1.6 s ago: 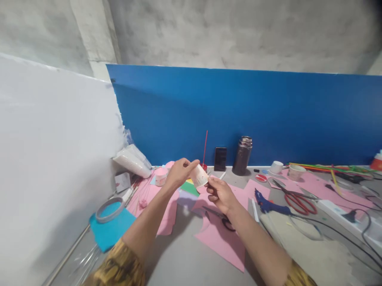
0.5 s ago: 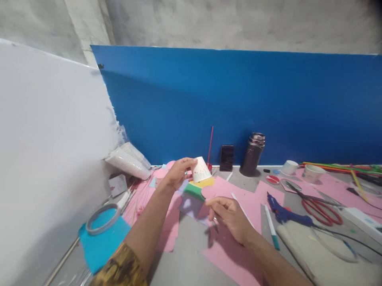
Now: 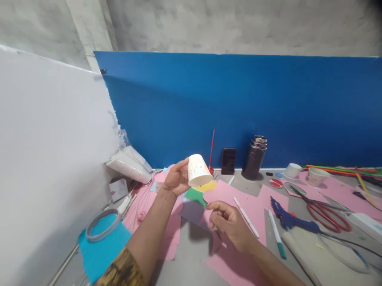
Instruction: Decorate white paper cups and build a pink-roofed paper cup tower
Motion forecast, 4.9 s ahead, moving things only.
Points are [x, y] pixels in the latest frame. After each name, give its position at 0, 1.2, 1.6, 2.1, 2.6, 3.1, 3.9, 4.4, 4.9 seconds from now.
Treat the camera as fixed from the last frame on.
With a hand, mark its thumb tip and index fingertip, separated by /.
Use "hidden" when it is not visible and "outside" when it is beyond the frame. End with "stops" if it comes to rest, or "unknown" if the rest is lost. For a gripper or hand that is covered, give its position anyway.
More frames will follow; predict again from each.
white paper cup: [199, 171] [209, 191] [203, 193] [201, 208] [198, 209] [199, 217] stops
pink paper circle: [210, 196] [210, 196] [210, 196] [210, 196] [210, 196] [210, 196] [214, 210] [211, 207] [212, 204]
left hand: [190, 157]/[201, 160] [200, 187]/[200, 179] [200, 190]/[198, 183] [196, 206]/[202, 193] [196, 213]/[197, 189] [199, 222]/[202, 205] [198, 207]/[199, 198] [200, 218]/[200, 199] [191, 200]/[192, 199]
right hand: [211, 211]/[211, 222] [214, 207]/[215, 216] [217, 205]/[215, 210] [230, 206]/[229, 211] [250, 204]/[247, 209] [228, 198]/[226, 198] [209, 198]/[216, 197] [212, 215]/[210, 200] [218, 210]/[208, 198]

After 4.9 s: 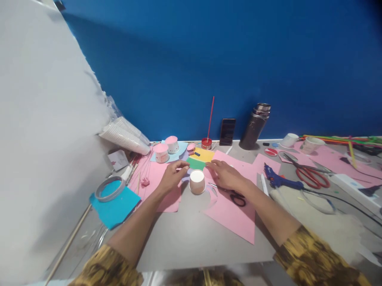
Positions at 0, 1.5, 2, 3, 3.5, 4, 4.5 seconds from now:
white paper cup: [197, 182] [260, 162] [259, 167] [265, 183] [265, 183] [264, 181] [258, 179]
blue hot glue gun: [279, 180] [274, 175] [312, 158] [328, 189] [326, 190] [323, 192] [320, 193]
left hand: [189, 167]/[190, 167] [262, 163]/[259, 162] [263, 170]/[261, 167] [283, 192]/[271, 171] [281, 191]/[272, 170] [278, 193]/[269, 171] [275, 188]/[261, 169]
right hand: [215, 175]/[206, 166] [281, 181]/[274, 176] [308, 160]/[300, 161] [322, 205]/[295, 188] unknown

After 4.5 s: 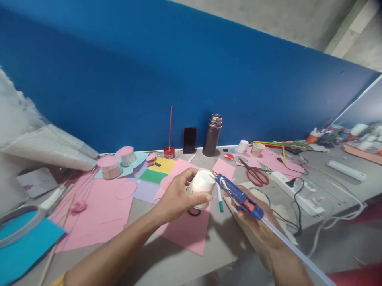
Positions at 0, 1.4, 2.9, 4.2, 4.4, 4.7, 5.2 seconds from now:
white paper cup: [202, 188] [208, 197] [205, 196] [209, 196] [209, 196] [208, 197] [204, 193]
blue hot glue gun: [239, 197] [242, 196] [233, 205] [245, 195] [246, 197] [250, 197] hidden
left hand: [213, 196]/[207, 178] [217, 220]/[216, 190] [212, 212]/[213, 191] [222, 208]/[217, 188] [221, 208]/[215, 188] [219, 208]/[214, 189] [214, 200]/[212, 184]
right hand: [239, 213]/[227, 195] [242, 211]/[230, 196] [235, 212]/[227, 203] [242, 209]/[233, 200] [242, 210]/[231, 202] [258, 200]/[237, 205] unknown

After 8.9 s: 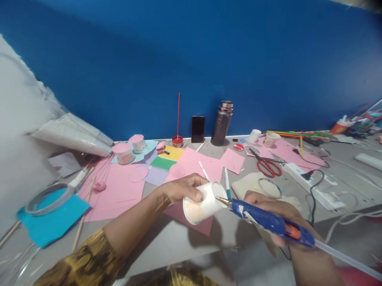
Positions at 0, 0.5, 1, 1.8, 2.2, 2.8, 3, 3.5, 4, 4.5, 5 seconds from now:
white paper cup: [204, 203] [202, 204] [203, 195] [165, 169] [156, 164] [165, 168] [196, 193] [203, 202] [143, 159] [157, 172] [157, 173]
blue hot glue gun: [272, 223] [266, 222] [260, 166] [245, 174] [243, 175] [245, 169] [248, 163] [239, 168] [240, 172] stops
left hand: [203, 201]/[213, 203] [201, 202]/[213, 204] [202, 202]/[214, 194] [166, 168]/[167, 162] [158, 162]/[158, 157] [166, 168]/[166, 163] [197, 197]/[204, 184] [206, 209]/[212, 193] [145, 155]/[144, 156] [160, 177]/[158, 164] [160, 176]/[158, 165]
right hand: [275, 239]/[244, 217] [278, 248]/[247, 223] [260, 174]/[254, 167] [250, 180]/[244, 173] [240, 160]/[239, 163] [255, 172]/[251, 172] [255, 168]/[250, 167] [246, 172]/[242, 169] [196, 180]/[200, 183] [177, 180]/[176, 162] [179, 170]/[177, 170]

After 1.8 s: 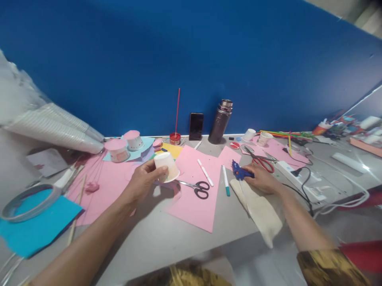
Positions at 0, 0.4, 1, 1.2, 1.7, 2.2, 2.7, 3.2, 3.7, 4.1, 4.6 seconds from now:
white paper cup: [166, 168] [156, 162] [165, 167] [202, 192] [209, 200] [143, 157] [156, 171] stops
blue hot glue gun: [241, 172] [243, 173] [242, 167] [245, 162] [236, 166] [238, 170] stops
left hand: [169, 166]/[168, 161] [159, 161]/[157, 155] [168, 167]/[166, 161] [205, 196]/[208, 182] [214, 207]/[215, 191] [147, 154]/[144, 154] [160, 175]/[157, 162] [159, 175]/[156, 163] [160, 176]/[157, 163] stops
right hand: [246, 177]/[240, 171] [240, 159]/[238, 162] [251, 170]/[247, 170] [251, 166]/[247, 165] [242, 170]/[239, 168] [197, 178]/[201, 181] [175, 178]/[174, 161] [178, 168]/[175, 168] [182, 164]/[179, 163] [174, 176]/[177, 164] [175, 179]/[179, 173]

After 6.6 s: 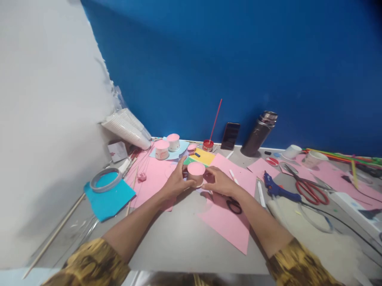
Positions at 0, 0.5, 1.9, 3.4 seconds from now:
white paper cup: [196, 176] [201, 170] [201, 167] [227, 160]
pink paper circle: [196, 168] [192, 159] [196, 153] [224, 144]
left hand: [197, 182]/[189, 154] [199, 168]/[192, 152] unknown
right hand: [202, 187]/[199, 172] [210, 172]/[205, 171] [214, 171]/[210, 170] [218, 157]/[212, 161]

